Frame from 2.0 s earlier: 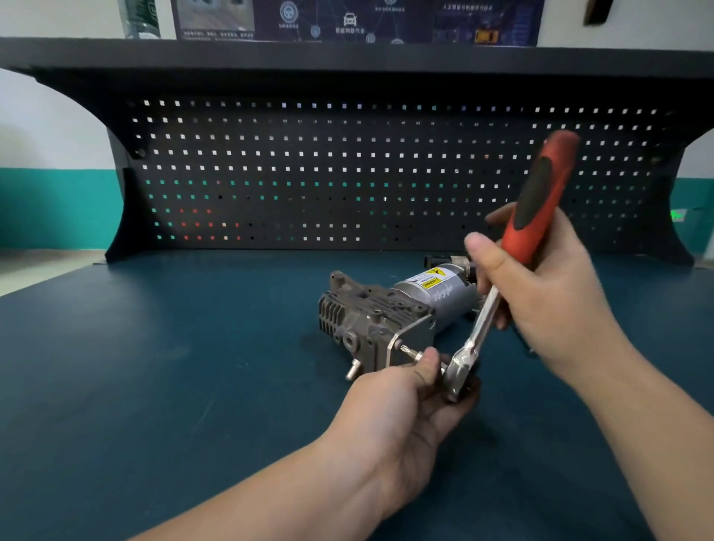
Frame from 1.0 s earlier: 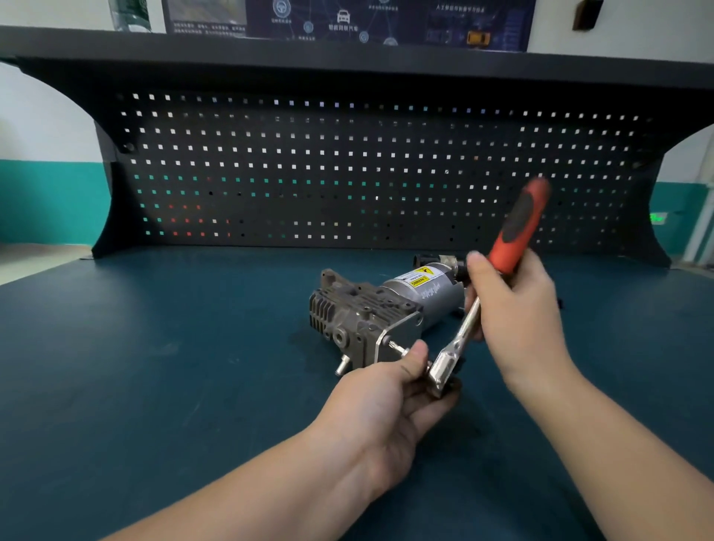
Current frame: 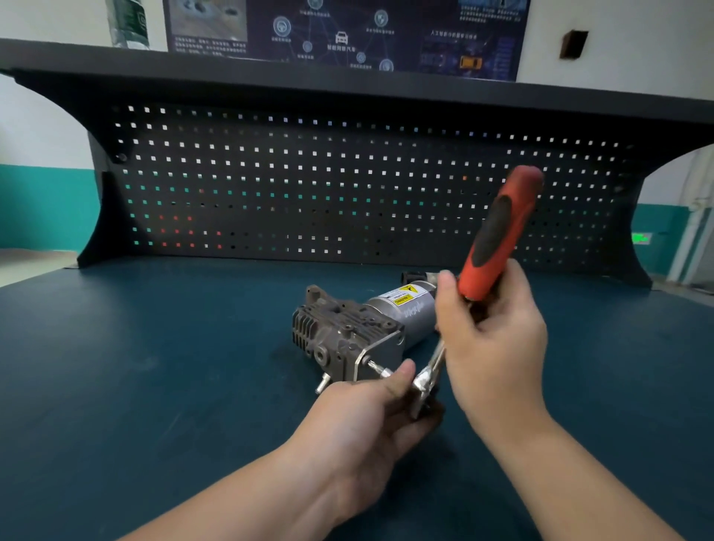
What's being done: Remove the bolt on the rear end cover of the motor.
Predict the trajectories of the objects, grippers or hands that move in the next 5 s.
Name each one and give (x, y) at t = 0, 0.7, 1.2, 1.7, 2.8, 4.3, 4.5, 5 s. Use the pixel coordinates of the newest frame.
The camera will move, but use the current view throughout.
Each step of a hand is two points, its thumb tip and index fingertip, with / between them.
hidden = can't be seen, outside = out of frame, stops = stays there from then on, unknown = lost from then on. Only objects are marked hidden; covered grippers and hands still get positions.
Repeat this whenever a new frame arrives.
red-handled ratchet wrench: (471, 296) (457, 300) (471, 295) (462, 332) (464, 333) (468, 299) (453, 304) (457, 298)
right hand: (443, 271)/(461, 292) (421, 278)/(440, 299) (447, 266)/(457, 288) (451, 301)/(447, 322) (452, 309)/(446, 331) (451, 275)/(457, 288) (423, 289)/(445, 300) (428, 280)/(450, 294)

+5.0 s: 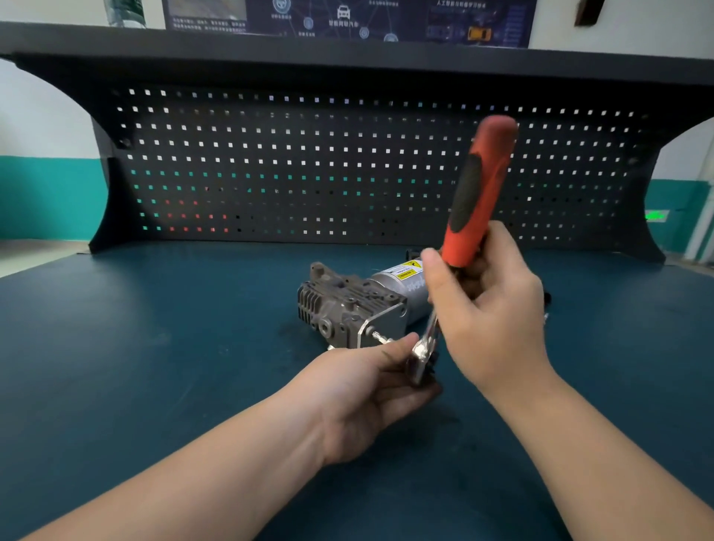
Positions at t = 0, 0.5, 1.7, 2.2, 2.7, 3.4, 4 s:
red-handled ratchet wrench: (456, 262) (468, 281) (460, 300) (461, 315) (470, 268) (466, 261) (458, 261)
right hand: (428, 246)/(449, 259) (454, 257)/(458, 268) (451, 283)/(452, 292) (448, 304)/(443, 312) (448, 238)/(463, 267) (436, 237)/(446, 262) (415, 248)/(436, 256)

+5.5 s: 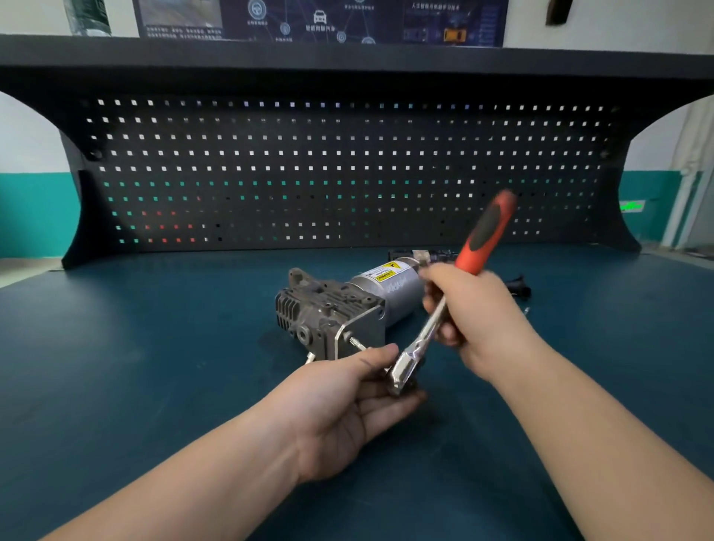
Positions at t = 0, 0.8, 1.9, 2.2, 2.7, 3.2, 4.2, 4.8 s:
red-handled ratchet wrench: (454, 290) (442, 260) (394, 269) (442, 264) (434, 264) (435, 257) (439, 316) (436, 316)
left hand: (406, 354)/(417, 368) (411, 349)/(426, 368) (404, 342)/(418, 357) (403, 339)/(418, 355) (403, 345)/(418, 361) (404, 340)/(417, 357) stops
right hand: (419, 275)/(429, 288) (414, 244)/(433, 259) (353, 277)/(379, 264) (419, 237)/(424, 264) (405, 243)/(413, 263) (404, 237)/(416, 258) (430, 290)/(427, 303) (422, 295)/(425, 308)

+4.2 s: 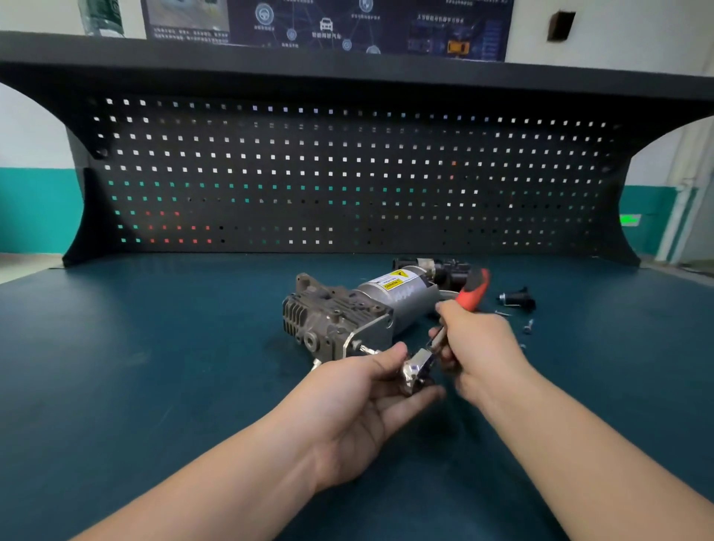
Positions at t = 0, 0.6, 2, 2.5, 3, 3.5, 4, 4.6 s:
red-handled ratchet wrench: (448, 327) (445, 327) (450, 300) (442, 328) (447, 299) (435, 275) (450, 273) (442, 274)
right hand: (440, 300)/(436, 313) (431, 305)/(434, 319) (433, 283)/(440, 298) (424, 316)/(434, 326) (435, 279)/(440, 295) (404, 262)/(420, 290) (421, 241)/(436, 279) (409, 258)/(424, 282)

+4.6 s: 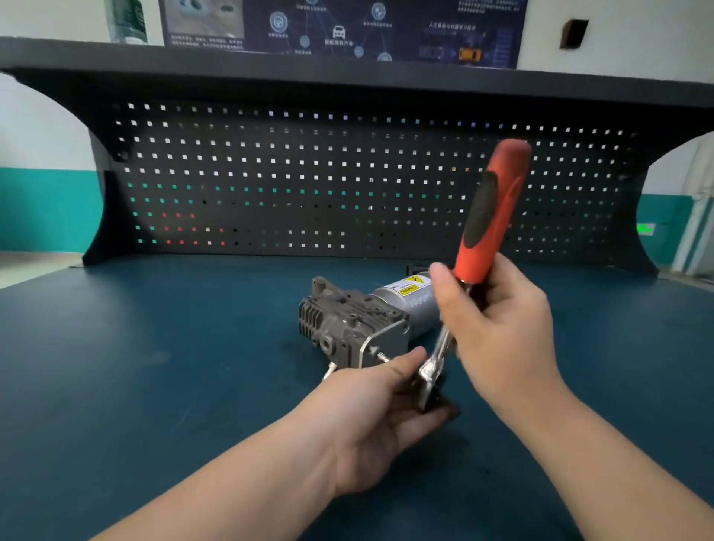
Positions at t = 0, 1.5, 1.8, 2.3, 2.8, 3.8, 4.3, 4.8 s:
red-handled ratchet wrench: (467, 281) (483, 295) (529, 286) (507, 344) (543, 350) (524, 333) (494, 340) (485, 343)
left hand: (431, 356)/(440, 372) (386, 337)/(406, 353) (436, 350)/(457, 375) (405, 295)/(424, 343) (345, 260)/(366, 297) (380, 334)/(349, 291) (348, 304)/(332, 289) (366, 327)/(341, 293)
right hand: (434, 264)/(448, 288) (458, 273)/(464, 301) (496, 254)/(512, 289) (404, 311)/(433, 334) (494, 328)/(509, 335) (482, 293)/(488, 315) (453, 284)/(461, 320) (445, 302)/(455, 325)

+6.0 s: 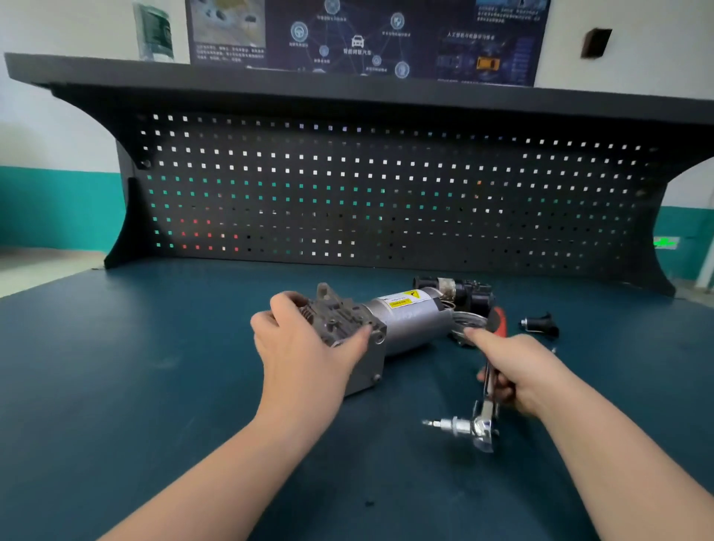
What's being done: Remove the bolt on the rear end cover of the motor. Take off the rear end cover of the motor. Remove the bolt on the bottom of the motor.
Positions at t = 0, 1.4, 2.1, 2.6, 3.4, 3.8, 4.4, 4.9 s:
red-handled ratchet wrench: (491, 377) (558, 379) (558, 379) (558, 379) (558, 379) (558, 379) (528, 394) (525, 390)
gray compressor motor assembly: (374, 329) (344, 338) (378, 337) (342, 330) (371, 353) (343, 357) (349, 360) (333, 359)
left hand: (369, 328)/(312, 301) (327, 282)/(310, 316) (399, 288)/(302, 238) (375, 272)/(319, 258) (426, 365)/(419, 270) (382, 401)/(400, 306) (382, 406)/(388, 323) (408, 358)/(385, 321)
right hand: (466, 327)/(478, 353) (392, 366)/(399, 312) (358, 351)/(394, 348) (327, 366)/(358, 363) (426, 293)/(426, 267) (405, 347)/(410, 310) (511, 373)/(530, 383) (513, 373)/(518, 382)

